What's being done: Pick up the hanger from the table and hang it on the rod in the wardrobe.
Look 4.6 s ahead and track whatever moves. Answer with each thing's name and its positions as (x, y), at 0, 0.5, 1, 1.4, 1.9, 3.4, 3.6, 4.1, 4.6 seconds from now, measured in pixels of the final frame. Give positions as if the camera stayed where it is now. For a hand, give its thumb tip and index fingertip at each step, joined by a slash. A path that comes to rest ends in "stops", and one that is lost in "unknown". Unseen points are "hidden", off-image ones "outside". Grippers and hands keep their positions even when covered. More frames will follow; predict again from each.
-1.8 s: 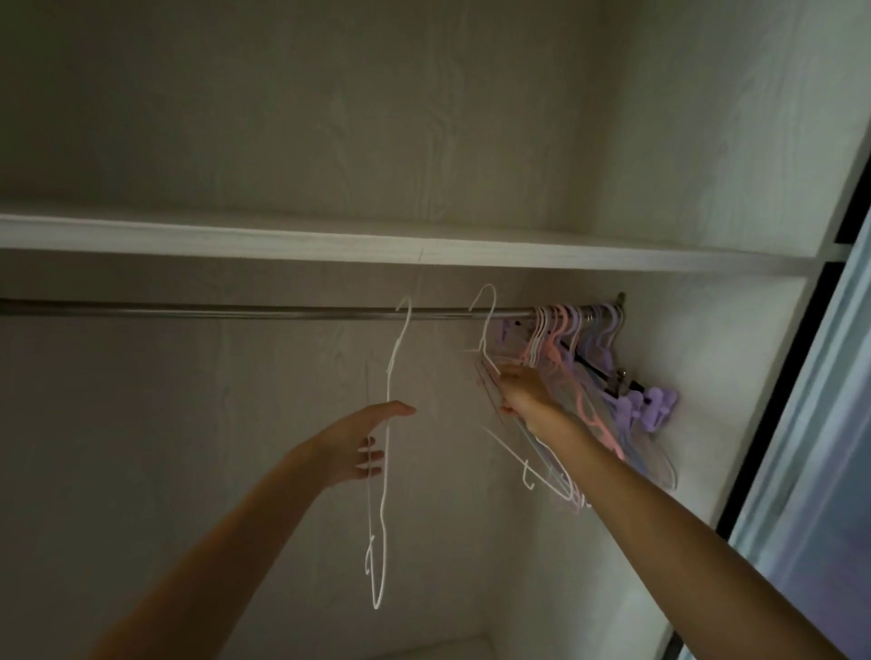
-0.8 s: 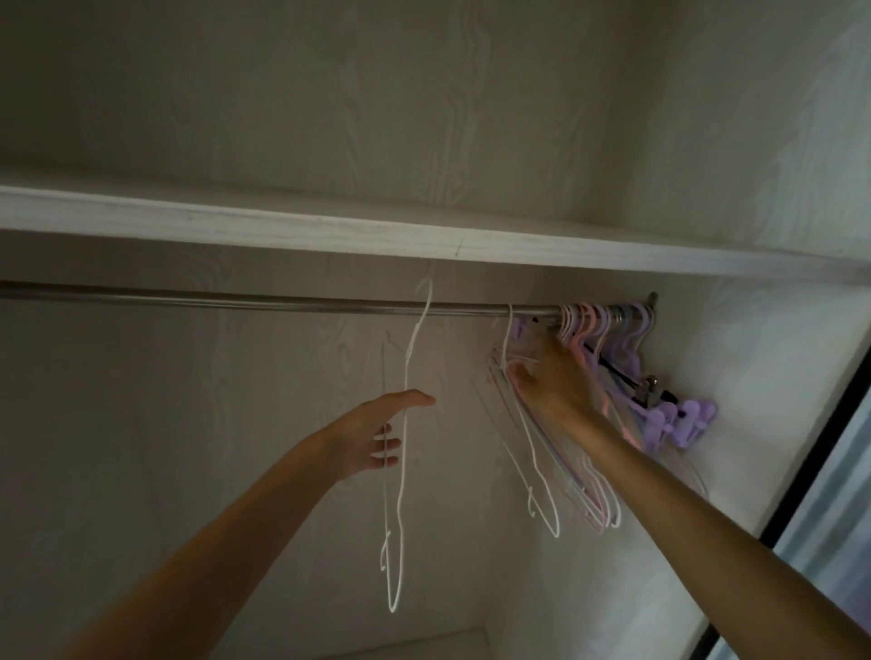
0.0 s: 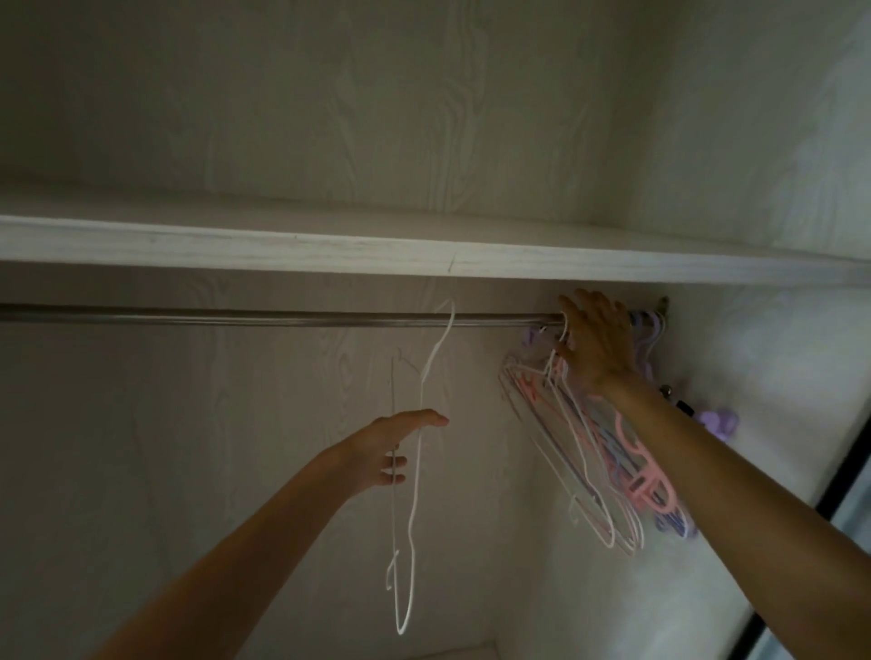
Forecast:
white wire hanger: (565, 435) (572, 458) hidden hidden hidden hidden hidden hidden hidden
white wire hanger: (407, 469) (504, 462) (547, 434) (518, 444) (555, 441) hidden hidden hidden hidden
left hand: (452, 426)/(434, 426) (534, 416)/(451, 406) (406, 370)/(399, 296) (409, 371)/(401, 297) (407, 375)/(399, 299) outside outside outside outside
right hand: (556, 338)/(564, 296) (495, 376)/(493, 401) (512, 360)/(511, 384) (510, 351)/(531, 322) (552, 360)/(550, 319) outside unknown

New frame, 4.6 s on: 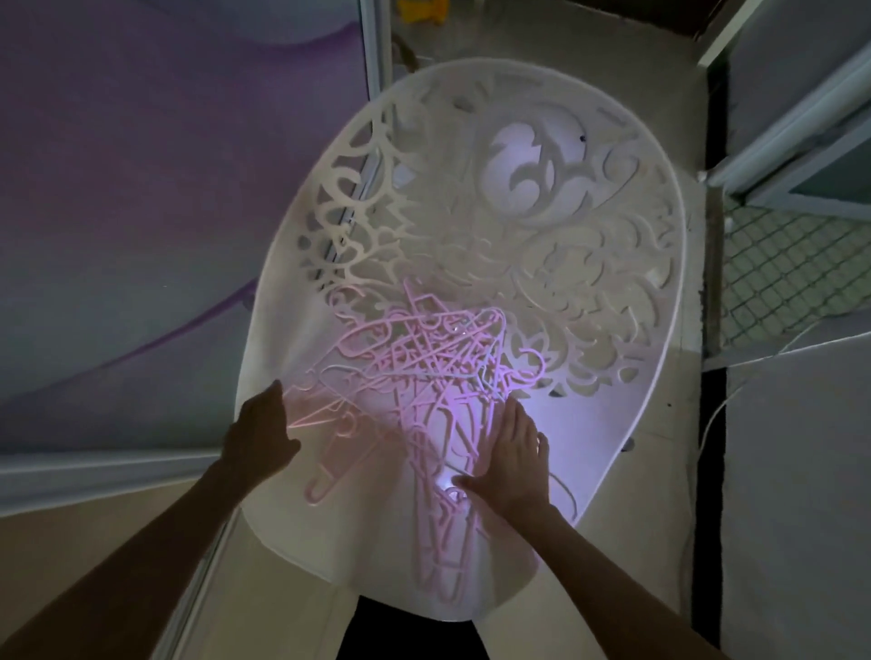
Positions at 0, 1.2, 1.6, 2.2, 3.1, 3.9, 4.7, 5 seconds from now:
white wire hanger: (456, 415) (566, 422) (665, 438) outside hidden hidden hidden hidden
pink plastic hanger: (354, 385) (297, 416) (129, 598) hidden hidden hidden hidden hidden
left hand: (289, 441)/(269, 385) (224, 446)/(224, 463) outside unknown
right hand: (450, 473)/(513, 398) (564, 500)/(588, 355) (803, 620)/(701, 357) unknown

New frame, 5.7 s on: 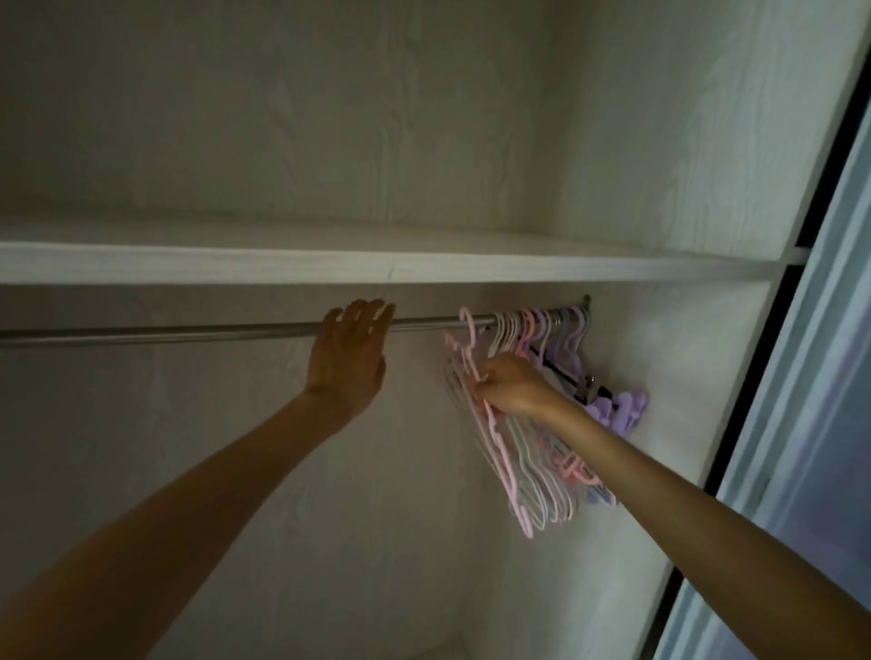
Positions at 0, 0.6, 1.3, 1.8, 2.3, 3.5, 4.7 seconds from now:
pink plastic hanger: (487, 422) (467, 405) (506, 404) (500, 405) hidden hidden hidden
left hand: (381, 355)/(387, 304) (376, 346)/(375, 309) (385, 349)/(376, 307) (472, 475)/(463, 465) outside outside outside
right hand: (480, 391)/(483, 399) (458, 355)/(467, 344) (486, 348)/(490, 314) (598, 471)/(590, 462) outside outside outside

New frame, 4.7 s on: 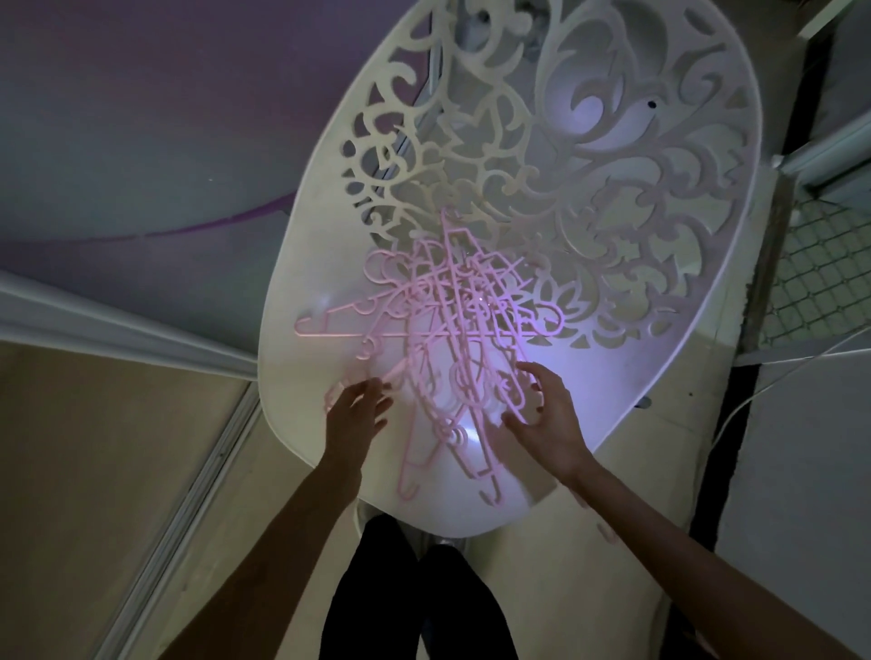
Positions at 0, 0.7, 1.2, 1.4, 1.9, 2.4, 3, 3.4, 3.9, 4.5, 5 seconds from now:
pink plastic hanger: (524, 408) (559, 512) hidden hidden hidden hidden hidden hidden hidden hidden hidden
pink plastic hanger: (381, 385) outside hidden hidden hidden hidden hidden hidden hidden hidden hidden
left hand: (378, 382)/(384, 381) (12, 592)/(38, 623) unknown
right hand: (501, 418)/(515, 367) (511, 567)/(508, 519) unknown

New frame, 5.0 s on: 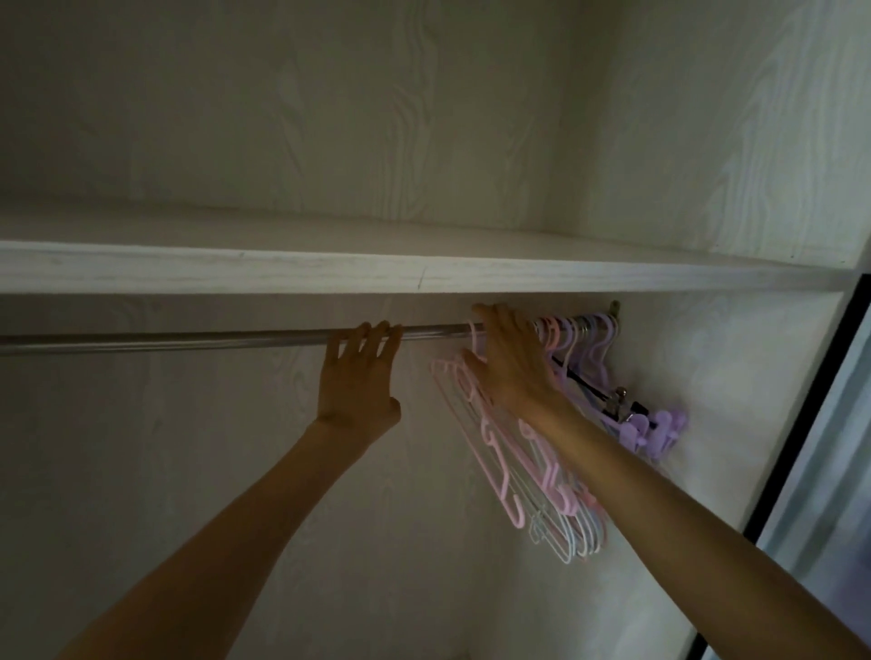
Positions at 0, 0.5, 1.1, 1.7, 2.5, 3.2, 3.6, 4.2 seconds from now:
pink plastic hanger: (483, 429) (517, 416) (503, 413) hidden hidden hidden hidden hidden
left hand: (399, 390)/(398, 314) (400, 393)/(396, 312) (454, 439)/(451, 398) outside outside outside outside outside
right hand: (464, 344)/(477, 305) (500, 360)/(503, 320) (556, 460)/(541, 436) outside outside outside outside outside

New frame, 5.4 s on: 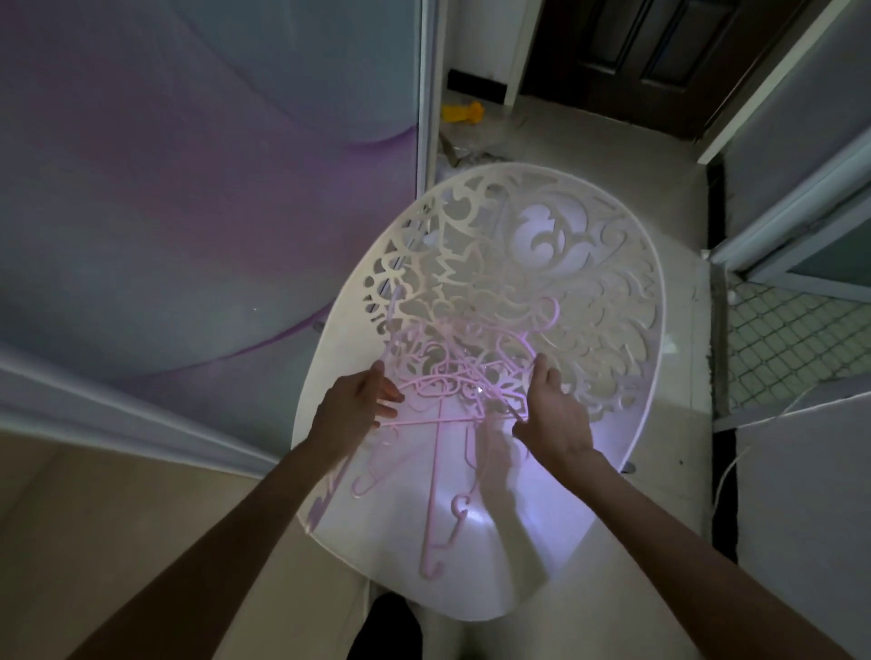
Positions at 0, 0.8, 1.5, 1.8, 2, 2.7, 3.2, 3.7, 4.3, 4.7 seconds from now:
pink plastic hanger: (504, 367) (531, 538) hidden hidden hidden hidden hidden hidden hidden hidden
pink plastic hanger: (361, 415) outside hidden hidden hidden hidden hidden hidden hidden hidden
left hand: (380, 358)/(396, 395) (187, 599)/outside unknown
right hand: (523, 422)/(545, 353) (604, 514)/(548, 450) unknown

